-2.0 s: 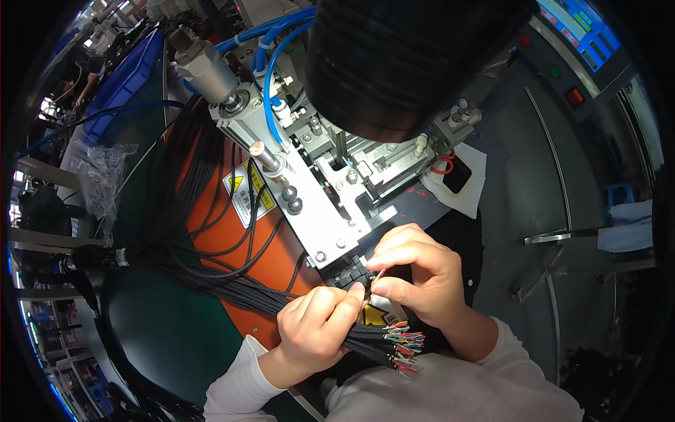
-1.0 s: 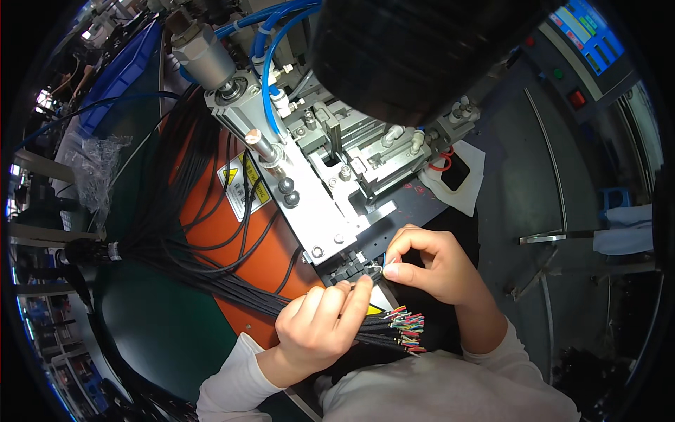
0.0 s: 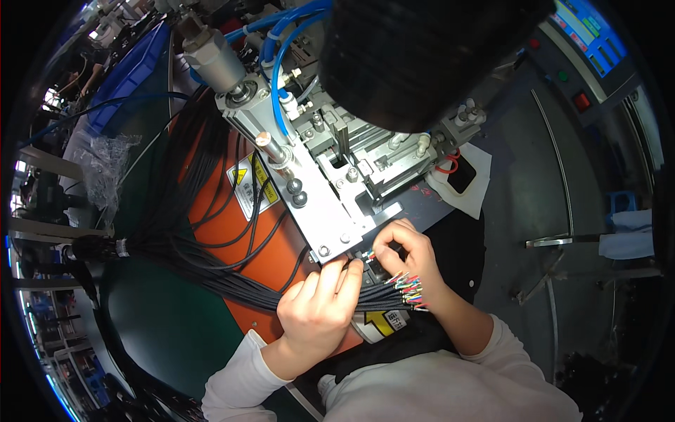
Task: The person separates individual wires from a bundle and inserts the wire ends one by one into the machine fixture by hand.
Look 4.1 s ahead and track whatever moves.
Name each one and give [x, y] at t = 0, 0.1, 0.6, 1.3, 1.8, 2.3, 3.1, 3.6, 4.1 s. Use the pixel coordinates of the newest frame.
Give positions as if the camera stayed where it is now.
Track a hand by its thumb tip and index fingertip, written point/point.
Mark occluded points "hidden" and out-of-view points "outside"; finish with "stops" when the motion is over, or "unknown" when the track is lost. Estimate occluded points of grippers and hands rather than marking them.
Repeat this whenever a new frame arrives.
left hand: [344, 283]/[354, 260] [342, 285]/[351, 262] [355, 288]/[347, 277] [353, 304]/[350, 287] [358, 302]/[352, 287] [348, 294]/[351, 282] [343, 289]/[364, 262] [345, 283]/[352, 262] [350, 290]/[352, 276]
right hand: [374, 250]/[379, 248] [370, 248]/[376, 245] [385, 304]/[381, 295] [379, 286]/[382, 272] [359, 302]/[369, 278] [369, 279]/[385, 270] [375, 259]/[381, 257] [370, 249]/[377, 246] [397, 303]/[392, 288]

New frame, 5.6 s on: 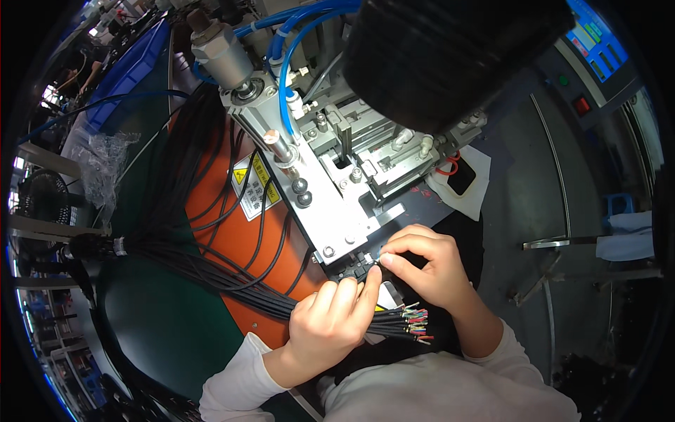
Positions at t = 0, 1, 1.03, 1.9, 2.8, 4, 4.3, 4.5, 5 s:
left hand: [355, 295]/[372, 270] [348, 285]/[358, 261] [348, 286]/[357, 263] [370, 302]/[368, 281] [355, 296]/[370, 277] [347, 284]/[356, 263] [335, 287]/[335, 276] [350, 295]/[352, 275] [361, 292]/[355, 274]
right hand: [385, 258]/[388, 253] [369, 256]/[375, 250] [371, 255]/[377, 250] [370, 302]/[376, 284] [391, 283]/[393, 283] [373, 251]/[380, 246] [379, 264]/[379, 252] [386, 296]/[382, 283] [372, 282]/[371, 253]

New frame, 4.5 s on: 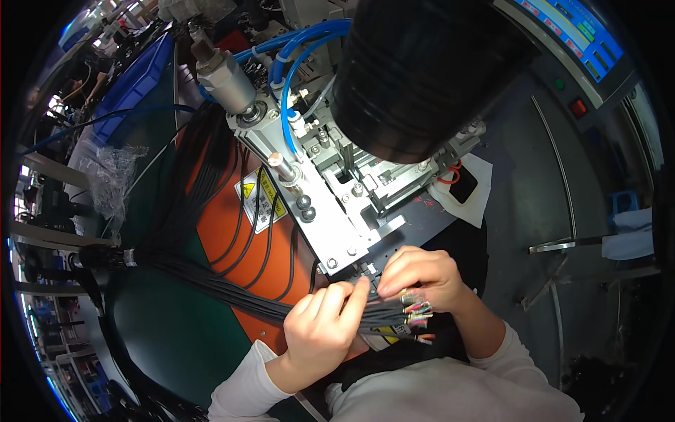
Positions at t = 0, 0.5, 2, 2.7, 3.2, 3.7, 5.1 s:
left hand: [355, 303]/[356, 284] [364, 301]/[357, 284] [357, 301]/[374, 277] [352, 297]/[364, 274] [330, 305]/[340, 288] [351, 311]/[370, 284] [365, 305]/[383, 280]
right hand: [389, 303]/[384, 291] [374, 290]/[372, 264] [386, 273]/[392, 268] [379, 263]/[383, 261] [377, 264]/[377, 248] [388, 307]/[379, 297] [389, 276]/[392, 269]

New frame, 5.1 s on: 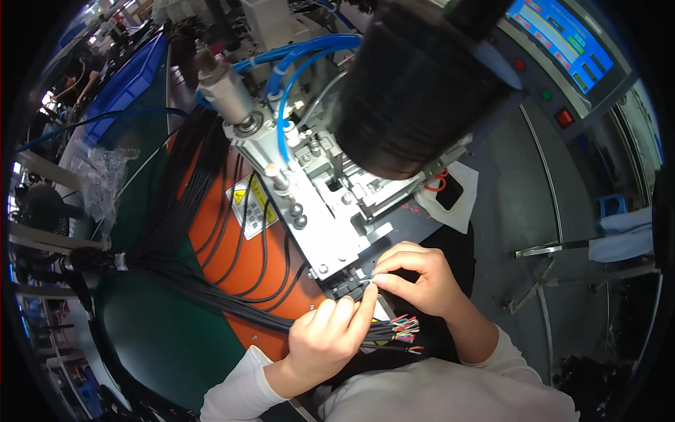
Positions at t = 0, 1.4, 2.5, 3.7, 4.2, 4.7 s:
left hand: [354, 310]/[371, 285] [333, 305]/[332, 294] [361, 320]/[354, 299] [351, 309]/[364, 288] [341, 307]/[358, 278] [342, 299]/[351, 281]
right hand: [377, 281]/[380, 274] [366, 269]/[372, 263] [366, 300]/[375, 289] [381, 281]/[382, 279] [368, 270]/[375, 271] [364, 265]/[370, 263]

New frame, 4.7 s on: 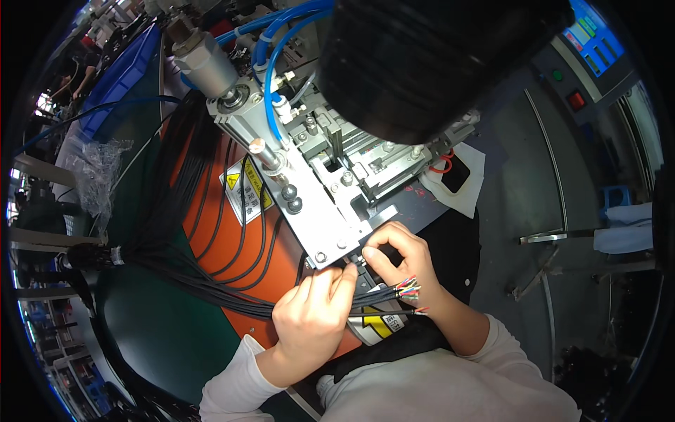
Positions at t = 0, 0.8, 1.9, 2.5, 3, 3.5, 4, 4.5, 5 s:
left hand: [343, 289]/[353, 269] [365, 306]/[362, 287] [347, 301]/[354, 282] [345, 298]/[362, 277] [341, 293]/[363, 268] [341, 290]/[357, 265] [338, 293]/[347, 274] [354, 307]/[368, 282] [369, 320]/[351, 290]
right hand: [367, 252]/[374, 250] [359, 301]/[374, 290] [382, 286]/[395, 277] [388, 275]/[393, 272] [373, 257]/[378, 255] [373, 255]/[375, 256] [369, 256]/[376, 249] [379, 288]/[380, 278] [360, 298]/[376, 275]

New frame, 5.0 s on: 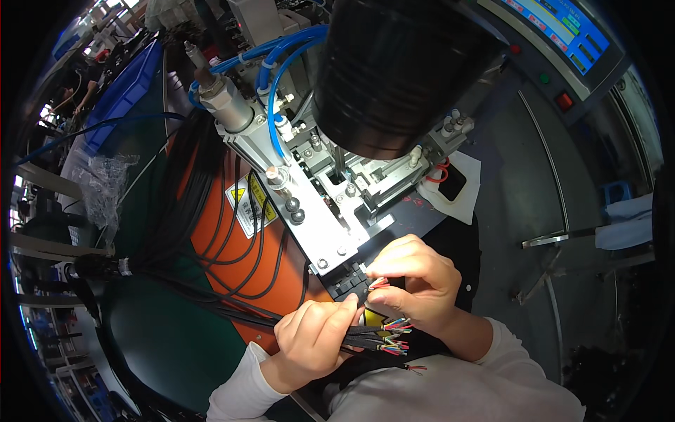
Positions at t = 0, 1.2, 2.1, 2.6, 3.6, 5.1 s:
left hand: [370, 322]/[353, 293] [362, 316]/[358, 295] [350, 302]/[365, 272] [346, 292]/[363, 271] [336, 305]/[340, 284] [362, 314]/[352, 292]
right hand: [362, 300]/[375, 277] [366, 303]/[374, 288] [372, 265]/[379, 263] [372, 266]/[378, 264] [387, 289]/[377, 281] [362, 293]/[375, 283]

